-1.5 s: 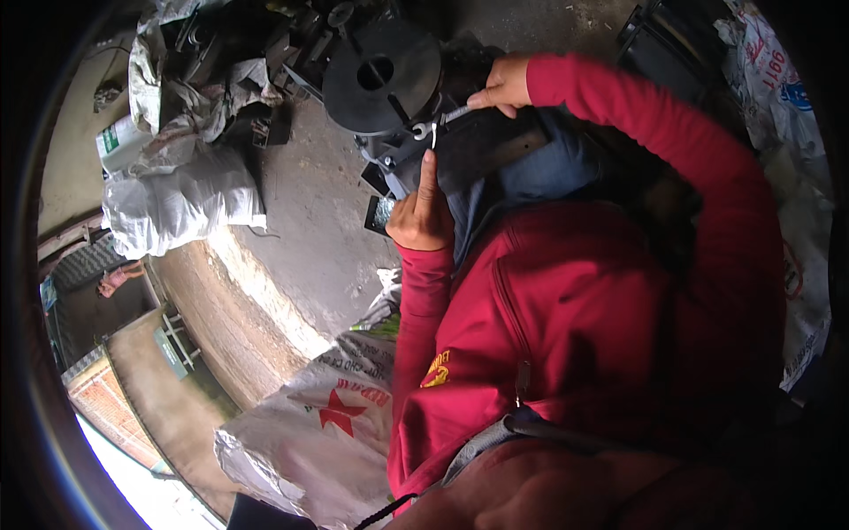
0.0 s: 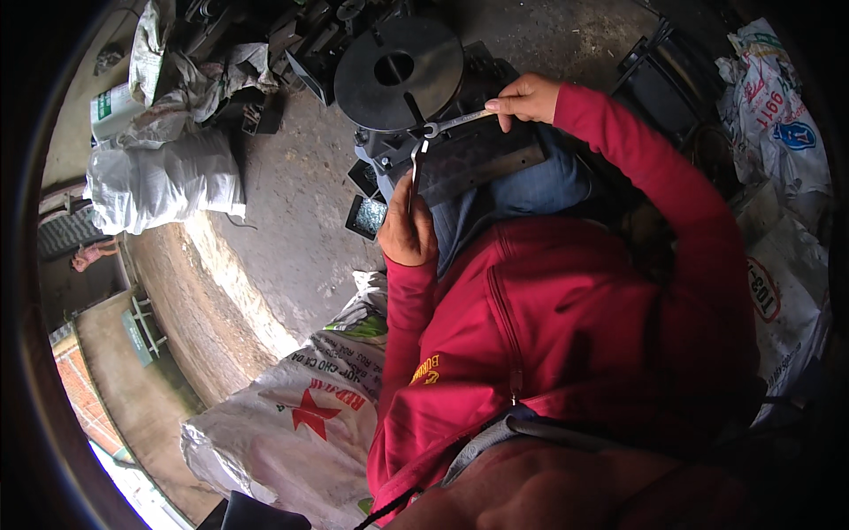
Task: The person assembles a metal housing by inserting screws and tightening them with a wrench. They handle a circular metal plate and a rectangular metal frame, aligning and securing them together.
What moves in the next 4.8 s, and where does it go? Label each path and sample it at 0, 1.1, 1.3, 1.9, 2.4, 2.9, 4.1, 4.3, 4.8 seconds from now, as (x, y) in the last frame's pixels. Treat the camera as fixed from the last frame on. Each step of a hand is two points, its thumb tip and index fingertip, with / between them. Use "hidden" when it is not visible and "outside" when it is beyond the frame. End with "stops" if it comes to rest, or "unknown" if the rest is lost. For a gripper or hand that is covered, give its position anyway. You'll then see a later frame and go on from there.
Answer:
silver wrench: (414, 180) (425, 151) (433, 144) (421, 166) (428, 140) (421, 142) (385, 198) (427, 191) (440, 217)
silver wrench: (462, 121) (463, 121) (461, 122) (462, 119) (465, 119) (460, 119) (472, 157) (470, 200) (461, 181)
left hand: (413, 200)/(396, 169) (419, 180)/(421, 141) (425, 172)/(427, 136) (419, 183)/(407, 150) (431, 181)/(428, 142) (413, 180)/(415, 142) (409, 205)/(409, 189) (448, 204)/(433, 197) (450, 229)/(451, 232)
right hand: (482, 106)/(504, 128) (480, 108)/(517, 127) (476, 112)/(513, 131) (481, 110)/(519, 129) (480, 112)/(518, 130) (474, 111)/(512, 131) (493, 139)/(530, 157) (492, 184)/(523, 207) (461, 112)/(450, 135)

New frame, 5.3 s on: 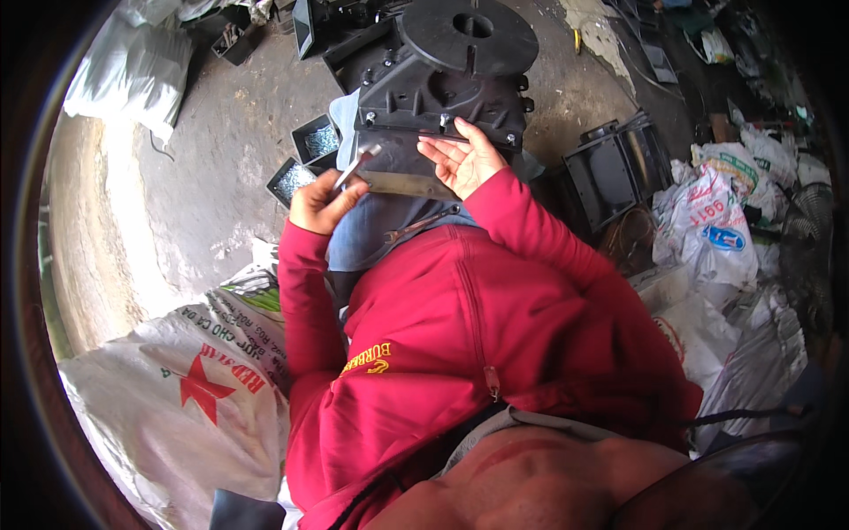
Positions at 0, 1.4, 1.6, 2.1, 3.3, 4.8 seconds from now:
black metal housing with circular plate: (448, 90) (448, 90) (448, 90) (448, 90) (447, 109) (458, 101)
silver wrench: (350, 171) (397, 150) (419, 145) (440, 128) (404, 144) (422, 129)
left hand: (361, 190)/(359, 186) (393, 173)/(392, 144) (401, 174)/(408, 139) (408, 163)/(435, 125) (382, 166)/(405, 135) (402, 153)/(429, 119)
right hand: (458, 118)/(431, 137) (446, 132)/(452, 121) (444, 129)/(449, 122) (443, 137)/(453, 123) (477, 143)/(488, 61) (480, 139)/(497, 59)

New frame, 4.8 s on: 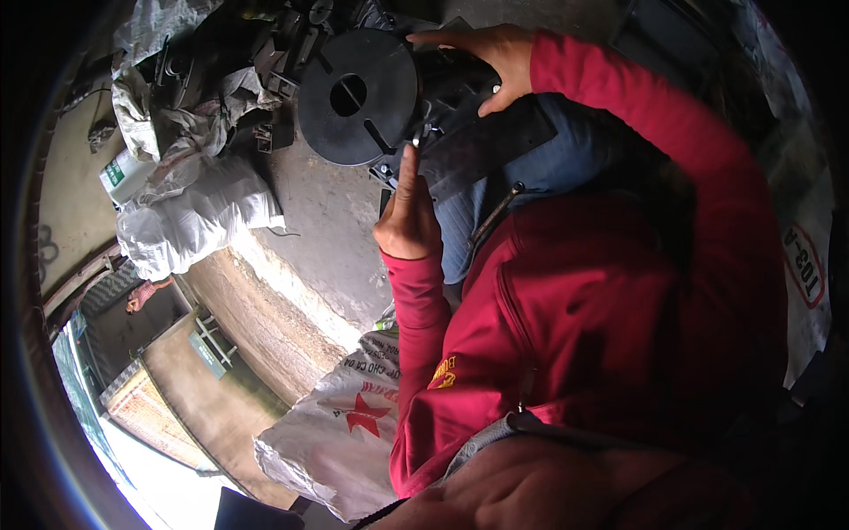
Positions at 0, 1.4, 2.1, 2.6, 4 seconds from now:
silver wrench: (413, 151) (411, 137) (395, 206) (405, 150) (422, 138)
silver wrench: (495, 213) (495, 213) (495, 200) (448, 114) (459, 112)
left hand: (417, 178)/(405, 146) (423, 169)/(410, 138) (405, 224)/(403, 200) (417, 191)/(392, 159) (435, 174)/(425, 142)
right hand: (484, 104)/(409, 36) (488, 101)/(424, 24) (515, 187)/(506, 181) (469, 94)/(492, 106) (476, 106)/(526, 103)

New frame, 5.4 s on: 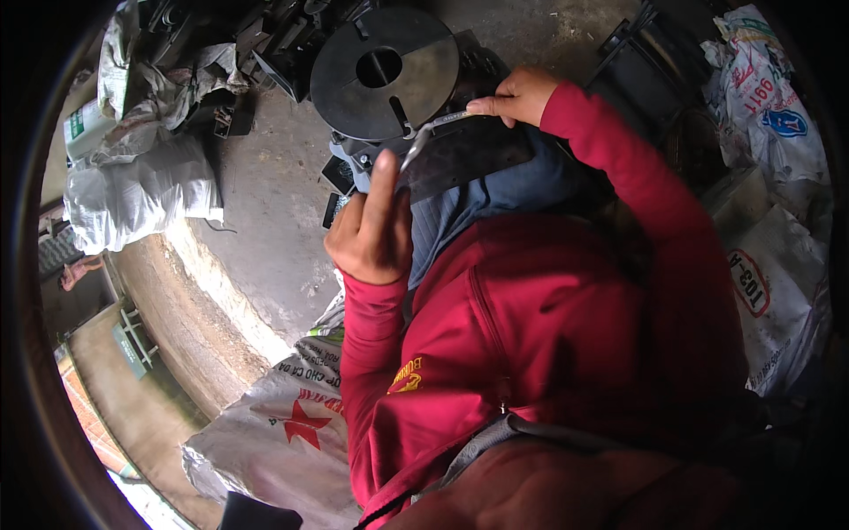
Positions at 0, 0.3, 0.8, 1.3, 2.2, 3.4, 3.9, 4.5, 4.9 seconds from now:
silver wrench: (407, 159) (405, 147) (384, 259) (413, 224) (356, 246) (404, 145) (425, 147) (339, 194) (351, 163)
silver wrench: (448, 119) (444, 121) (441, 123) (441, 124) (436, 124) (441, 123) (439, 119) (557, 76) (480, 53)
left hand: (394, 184)/(394, 149) (399, 179)/(396, 141) (384, 241)/(375, 236) (397, 202)/(397, 174) (393, 191)/(397, 158) (400, 173)/(398, 135) (409, 186)/(404, 152) (352, 192)/(349, 195) (361, 165)/(351, 168)
right hand: (465, 111)/(513, 123) (461, 113)/(512, 123) (459, 115)/(507, 127) (460, 115)/(511, 127) (457, 118)/(509, 130) (454, 117)/(510, 128) (458, 110)/(512, 124) (551, 59)/(554, 85) (490, 36)/(459, 45)

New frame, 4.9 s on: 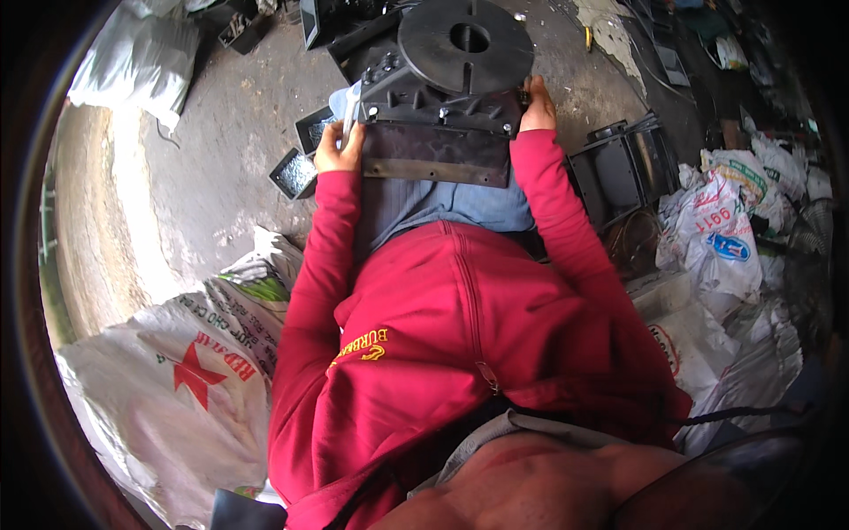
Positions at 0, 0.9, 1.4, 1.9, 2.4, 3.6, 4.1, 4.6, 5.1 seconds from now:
silver wrench: (349, 119) (339, 145) (371, 133) (378, 136) (400, 125) (422, 133) (421, 125) (379, 159) (411, 124)
silver wrench: (528, 87) (482, 139) (496, 135) (496, 144) (454, 122) stops
left hand: (358, 125)/(345, 124) (344, 169)/(343, 149) (369, 153)/(370, 136) (373, 162)/(370, 140) (382, 171)/(384, 134) (391, 166)/(407, 135) (384, 162)/(407, 125) (372, 173)/(383, 141) (392, 148)/(407, 113)
right hand: (541, 80)/(510, 73) (523, 150)/(511, 160) (530, 151)/(519, 157) (531, 155)/(520, 163) (486, 129)/(484, 152) (482, 129)/(499, 159) (478, 129)/(497, 160) stops

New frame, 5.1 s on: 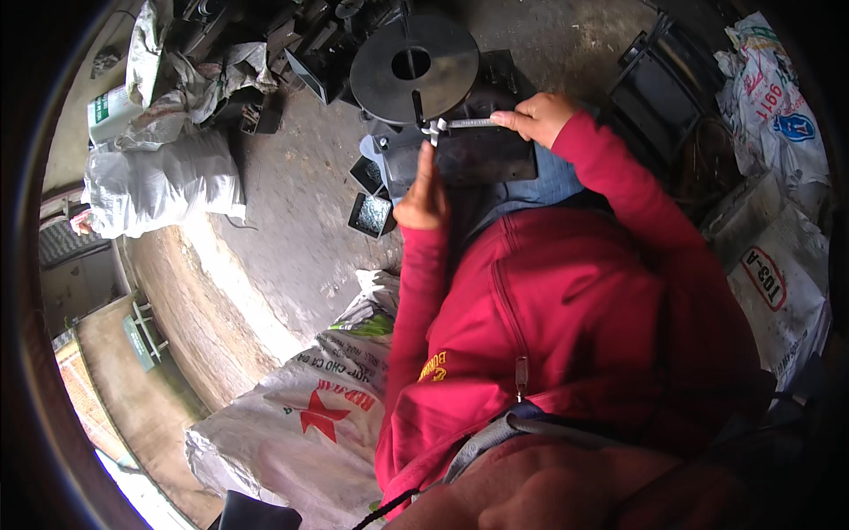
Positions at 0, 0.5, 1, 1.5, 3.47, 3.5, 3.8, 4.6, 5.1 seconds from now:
black metal housing with circular plate: (438, 99) (438, 99) (438, 99) (438, 99) (450, 100) (453, 98) (451, 106) (468, 83) (461, 94)
silver wrench: (432, 143) (437, 141) (429, 145) (419, 146) (337, 199) (341, 202) (339, 192) (333, 166) hidden
silver wrench: (467, 123) (471, 121) (471, 121) (530, 138) (343, 194) (346, 196) (343, 190) (336, 171) hidden
handheld power driver: hidden hidden hidden hidden hidden hidden (424, 83) (424, 83) (365, 82)
left hand: (429, 171)/(422, 137) (426, 186)/(419, 152) (418, 192)/(410, 157) (418, 194)/(407, 157) (366, 204)/(375, 204) (359, 204)/(367, 205) (379, 228)/(373, 230) (452, 119)/(452, 98) (389, 109)/(380, 103)
right hand: (489, 120)/(527, 137) (497, 117)/(532, 135) (497, 119)/(533, 139) (562, 123)/(590, 148) (453, 125)/(427, 147) (447, 118)/(421, 142) (448, 135)/(424, 156) (478, 125)/(445, 154) (452, 141)/(433, 167)

